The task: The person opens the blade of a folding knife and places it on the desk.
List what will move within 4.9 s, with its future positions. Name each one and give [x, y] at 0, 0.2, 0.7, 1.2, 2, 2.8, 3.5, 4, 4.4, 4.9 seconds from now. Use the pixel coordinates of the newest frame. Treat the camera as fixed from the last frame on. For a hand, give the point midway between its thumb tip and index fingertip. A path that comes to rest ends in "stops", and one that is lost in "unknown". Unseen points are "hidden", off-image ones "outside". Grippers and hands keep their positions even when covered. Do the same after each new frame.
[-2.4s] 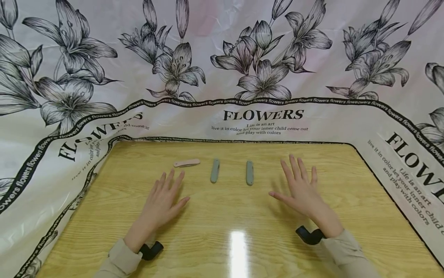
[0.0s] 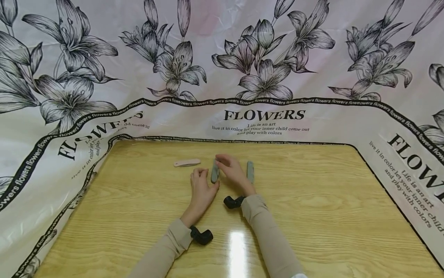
green folding knife: [215, 171] [215, 171] [215, 171] [216, 168] [219, 167] [226, 173] [228, 178] stops
right hand: [220, 158] [220, 159] [221, 159] [226, 156] [233, 156] [243, 168] [245, 180] [239, 188] stops

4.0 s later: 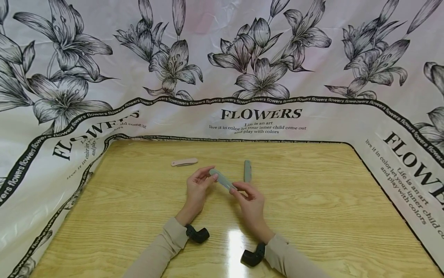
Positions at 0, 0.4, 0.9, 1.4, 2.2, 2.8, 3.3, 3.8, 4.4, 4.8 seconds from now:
green folding knife: [222, 180] [222, 181] [224, 178] [222, 182] [221, 186] [227, 200] stops
left hand: [219, 171] [221, 171] [223, 171] [222, 172] [219, 179] [225, 194] stops

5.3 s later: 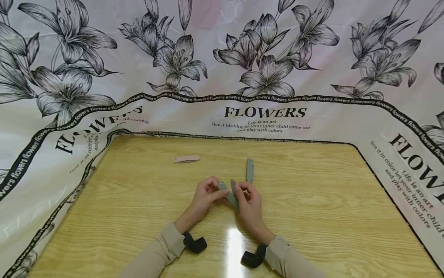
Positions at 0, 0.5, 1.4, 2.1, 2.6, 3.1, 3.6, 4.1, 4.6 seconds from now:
green folding knife: [230, 196] [231, 199] [232, 200] [232, 200] [232, 197] [231, 198] [228, 194] [232, 196] [227, 186]
left hand: [227, 191] [227, 193] [228, 191] [226, 189] [225, 186] [225, 183] [221, 180] [224, 183] [215, 177]
right hand: [239, 187] [238, 186] [245, 182] [250, 182] [255, 181] [255, 181] [256, 180] stops

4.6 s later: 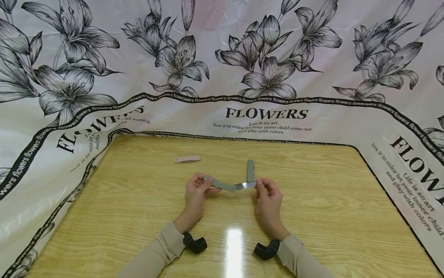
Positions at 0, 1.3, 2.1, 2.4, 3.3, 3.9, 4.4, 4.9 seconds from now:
green folding knife: [228, 187] [227, 181] [233, 194] [233, 197] stops
left hand: [216, 178] [212, 178] [218, 189] [219, 192] [221, 192] [220, 193] [220, 189] [207, 179]
right hand: [261, 181] [259, 184] [264, 194] [263, 196] [259, 197] [258, 199] [258, 196] [252, 180]

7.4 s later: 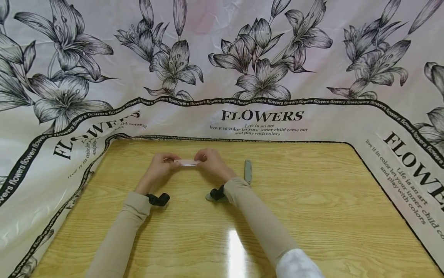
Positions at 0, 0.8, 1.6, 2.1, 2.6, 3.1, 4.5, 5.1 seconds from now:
pink folding knife: [187, 162] [198, 153] [220, 174] [223, 180] [226, 183] [235, 178] [221, 190] [222, 195]
left hand: [185, 161] [192, 147] [218, 164] [222, 169] [224, 168] [236, 178] [224, 185] [223, 185]
right hand: [199, 162] [212, 158] [228, 178] [228, 177] [231, 178] [237, 171] [227, 189] [229, 189]

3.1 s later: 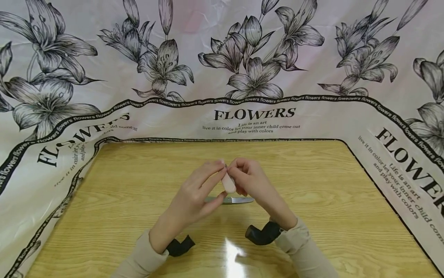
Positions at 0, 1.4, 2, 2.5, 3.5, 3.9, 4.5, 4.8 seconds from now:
pink folding knife: [228, 180] [214, 193] [215, 198] [216, 199] [217, 202] [218, 201] [221, 204] [222, 205]
left hand: [230, 180] [218, 187] [216, 188] [219, 191] [220, 194] [220, 193] [217, 189] [217, 188]
right hand: [230, 173] [221, 191] [223, 192] [222, 189] [222, 185] [223, 184] [237, 179] [240, 180]

